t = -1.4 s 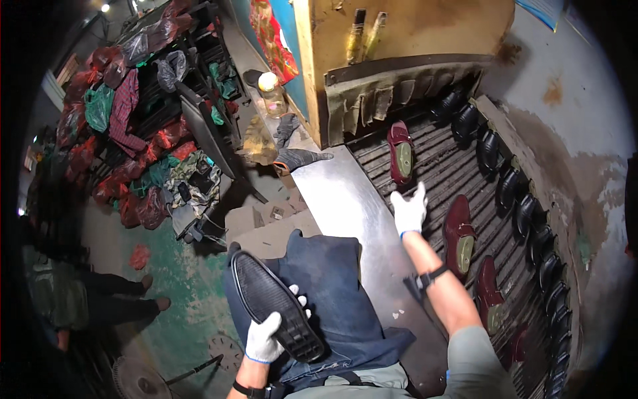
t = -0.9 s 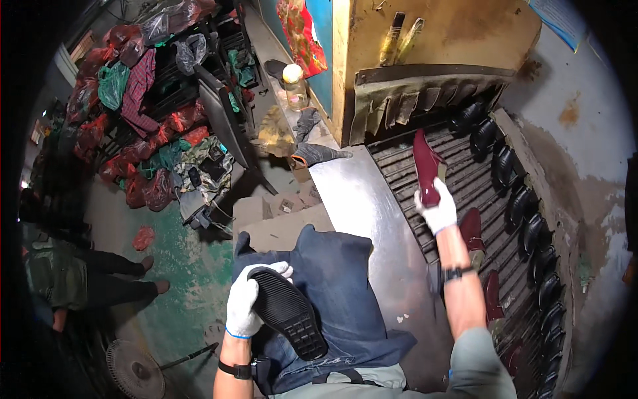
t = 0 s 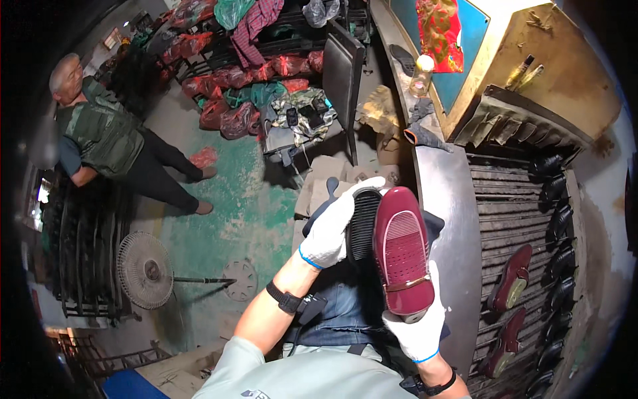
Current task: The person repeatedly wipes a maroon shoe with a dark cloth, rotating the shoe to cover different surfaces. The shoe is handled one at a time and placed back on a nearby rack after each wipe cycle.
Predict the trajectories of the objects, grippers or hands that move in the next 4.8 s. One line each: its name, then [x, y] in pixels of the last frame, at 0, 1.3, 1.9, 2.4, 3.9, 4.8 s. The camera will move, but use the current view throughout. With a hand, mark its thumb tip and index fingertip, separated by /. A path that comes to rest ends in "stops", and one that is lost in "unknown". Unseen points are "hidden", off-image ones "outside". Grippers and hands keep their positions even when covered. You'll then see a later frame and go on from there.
maroon loafer on a green last: [403, 251] [374, 254] [368, 245] [355, 255] [397, 240] [380, 267]
black rubber sole: [363, 229] [348, 207] [340, 200] hidden [422, 242] [403, 270]
left hand: [351, 197]/[378, 182] [376, 228]/[377, 187] [366, 210]/[359, 188] [322, 202]/[328, 196] [377, 225]/[388, 216] [377, 273]/[362, 255]
right hand: [385, 314]/[426, 265] [368, 314]/[404, 266] [362, 301]/[397, 256] [402, 289]/[388, 266] [427, 242]/[417, 219] [415, 294]/[414, 256]

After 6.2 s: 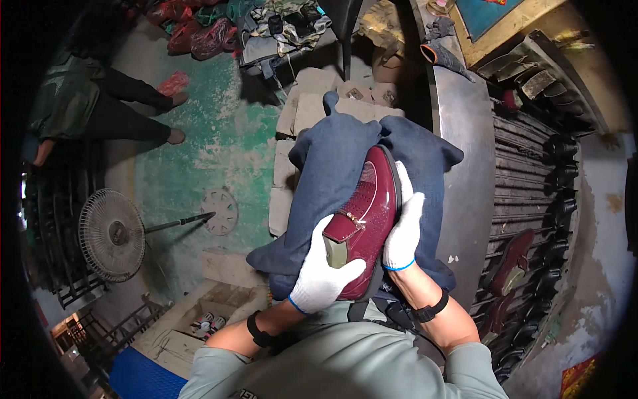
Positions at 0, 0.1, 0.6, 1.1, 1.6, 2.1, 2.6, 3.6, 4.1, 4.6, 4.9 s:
maroon loafer on a green last: [363, 219] [363, 219] [388, 191] [428, 231] [414, 228] [421, 222] [425, 232] [405, 206] [414, 183] [406, 181] [411, 184]
black rubber sole: [393, 214] [381, 256] [387, 245] [394, 232] [378, 235] [382, 229] [393, 243] [369, 235] [382, 227] [374, 227] [383, 238]
left hand: [362, 264]/[337, 216] [364, 264]/[335, 216] [377, 255]/[337, 204] [376, 213]/[382, 177] [381, 166]/[376, 161] [378, 167]/[380, 161] [389, 127]/[396, 155] [377, 202]/[372, 182] [369, 184]/[393, 178] [365, 179]/[392, 176] [388, 201]/[398, 185]
right hand: [407, 191]/[395, 165] [386, 191]/[394, 161] [391, 202]/[431, 146] [440, 253]/[393, 216] [413, 257]/[391, 217] [415, 262]/[398, 211] [438, 244]/[390, 226] [409, 207]/[389, 196] [390, 236]/[422, 170] [390, 235]/[417, 172] [425, 207]/[411, 178]

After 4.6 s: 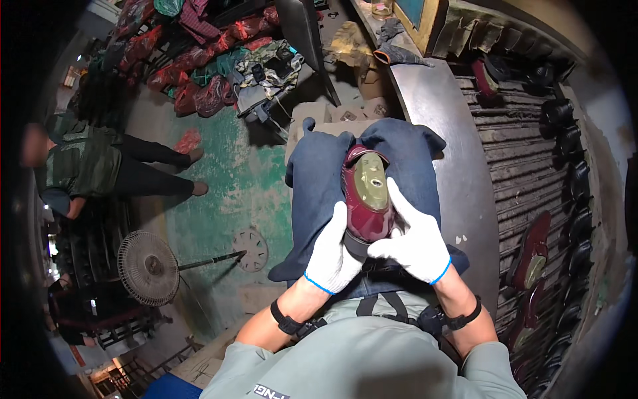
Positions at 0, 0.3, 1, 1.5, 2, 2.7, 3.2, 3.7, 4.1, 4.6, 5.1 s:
maroon loafer on a green last: [367, 195] [368, 197] [357, 212] [410, 176] [522, 184] [529, 192] stops
black rubber sole: [355, 242] [366, 251] [317, 172] hidden hidden hidden hidden hidden hidden hidden hidden
maroon loafer on a green last: [484, 78] [484, 78] [484, 78] [484, 78] [484, 78] [484, 78] [484, 78] [487, 90] [468, 138] [398, 183] [380, 191]
black rubber sole: [498, 69] [498, 69] [498, 69] [498, 69] [498, 69] [502, 67] [362, 146] [348, 159] [357, 169] [330, 161] [314, 175]
left hand: [337, 201]/[369, 192] [358, 216]/[375, 199] [347, 182]/[342, 146] [321, 156]/[335, 140] [318, 163]/[334, 146] [329, 160]/[343, 150] [352, 164]/[366, 153] [326, 137]/[334, 129] [318, 126]/[336, 106] [318, 127]/[355, 107] [327, 137]/[359, 108]
right hand: [369, 248]/[389, 183] [399, 215]/[389, 189] [367, 276]/[390, 219] [406, 246]/[440, 195] [524, 202]/[543, 193] [486, 87]/[496, 83] [475, 115]/[502, 103] [496, 101]/[491, 101] [488, 162]/[452, 146] [397, 253]/[430, 186] [385, 254]/[412, 191]

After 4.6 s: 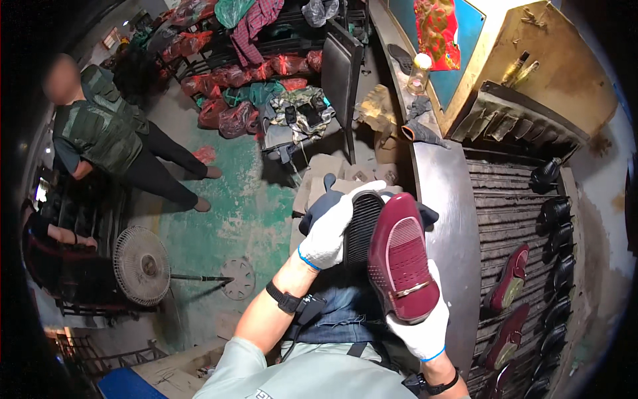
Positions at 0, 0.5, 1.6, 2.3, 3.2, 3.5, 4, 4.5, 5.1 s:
maroon loafer on a green last: [402, 257] [384, 261] [382, 251] [365, 238] [371, 233] [353, 234] [366, 228] [394, 250] [404, 250]
black rubber sole: [361, 231] [346, 241] [354, 201] [338, 188] [421, 240] [414, 239] [416, 235] [421, 240] [428, 237]
left hand: [349, 195]/[382, 184] [357, 207]/[386, 186] [384, 226]/[384, 189] [355, 204]/[350, 181] [342, 242]/[353, 222] [344, 218]/[339, 206] [343, 204]/[349, 203] [372, 237]/[383, 229] [386, 242]/[391, 231]
right hand: [386, 317]/[427, 264] [374, 316]/[411, 266] [371, 306]/[406, 260] [376, 299]/[399, 247] [438, 242]/[427, 214] [462, 231]/[423, 218] [466, 225]/[434, 214] [429, 249]/[411, 233] [433, 250]/[417, 232]

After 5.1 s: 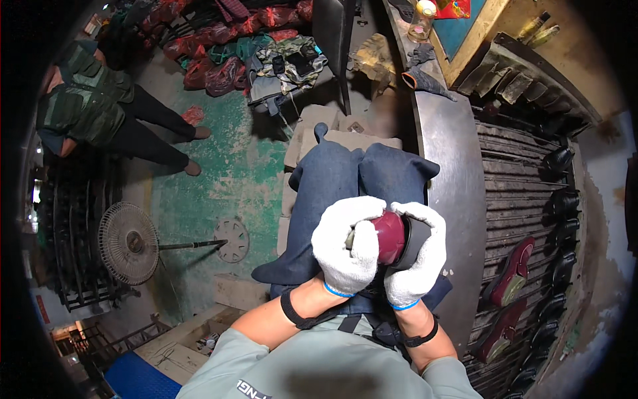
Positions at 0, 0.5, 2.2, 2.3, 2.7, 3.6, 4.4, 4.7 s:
maroon loafer on a green last: [387, 237] [381, 248] [351, 244] [351, 244] [349, 238] [381, 221] [393, 244] [394, 243]
black rubber sole: [414, 242] [411, 261] [375, 248] [373, 249] [371, 270] [352, 203] [377, 260] [376, 259]
left hand: [365, 222]/[373, 208] [366, 257]/[379, 244] [353, 280]/[334, 235] [353, 279]/[334, 235] [358, 274]/[332, 232] [379, 271]/[393, 248] [367, 200]/[379, 197] [375, 195]/[381, 203]
right hand: [427, 238]/[408, 209] [409, 264]/[402, 231] [417, 196]/[382, 179] [415, 196]/[381, 179] [375, 205]/[384, 181] [412, 254]/[386, 234] [417, 239]/[366, 234] [414, 229]/[366, 226]

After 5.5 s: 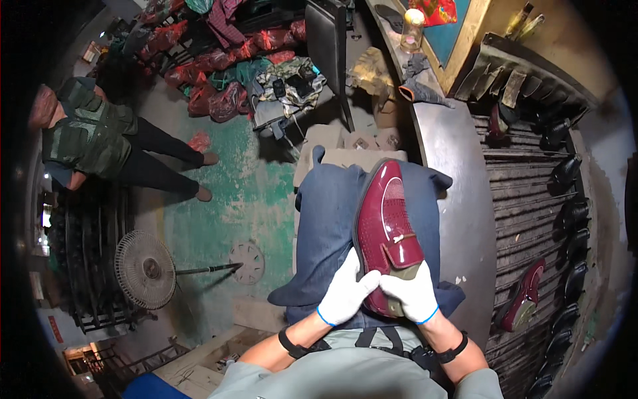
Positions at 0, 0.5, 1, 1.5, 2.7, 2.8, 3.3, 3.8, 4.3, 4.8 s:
maroon loafer on a green last: [389, 234] [376, 247] [375, 248] [516, 210] hidden hidden [540, 222] stops
black rubber sole: [357, 234] [347, 209] hidden hidden hidden hidden hidden hidden hidden hidden
maroon loafer on a green last: [496, 123] [496, 123] [496, 123] [496, 123] [496, 123] [496, 123] [496, 123] [500, 123] [512, 137] [473, 180]
black rubber sole: [508, 113] [508, 113] [508, 113] hidden hidden hidden [385, 197] [361, 236] stops
left hand: [380, 269]/[372, 235] [377, 232]/[366, 190] [374, 205]/[374, 181] [352, 202]/[358, 185] [365, 190]/[376, 189] [371, 197]/[380, 192] [377, 203]/[397, 205] [355, 179]/[372, 175] [337, 170]/[353, 159] [342, 172]/[366, 163]
right hand: [381, 280]/[394, 236] [364, 299]/[399, 249] [365, 296]/[398, 244] [521, 220]/[525, 212] [513, 125]/[518, 127] [514, 140]/[515, 139] [465, 198]/[487, 177] [496, 138]/[515, 135] [510, 150]/[508, 150] [445, 229]/[461, 202]

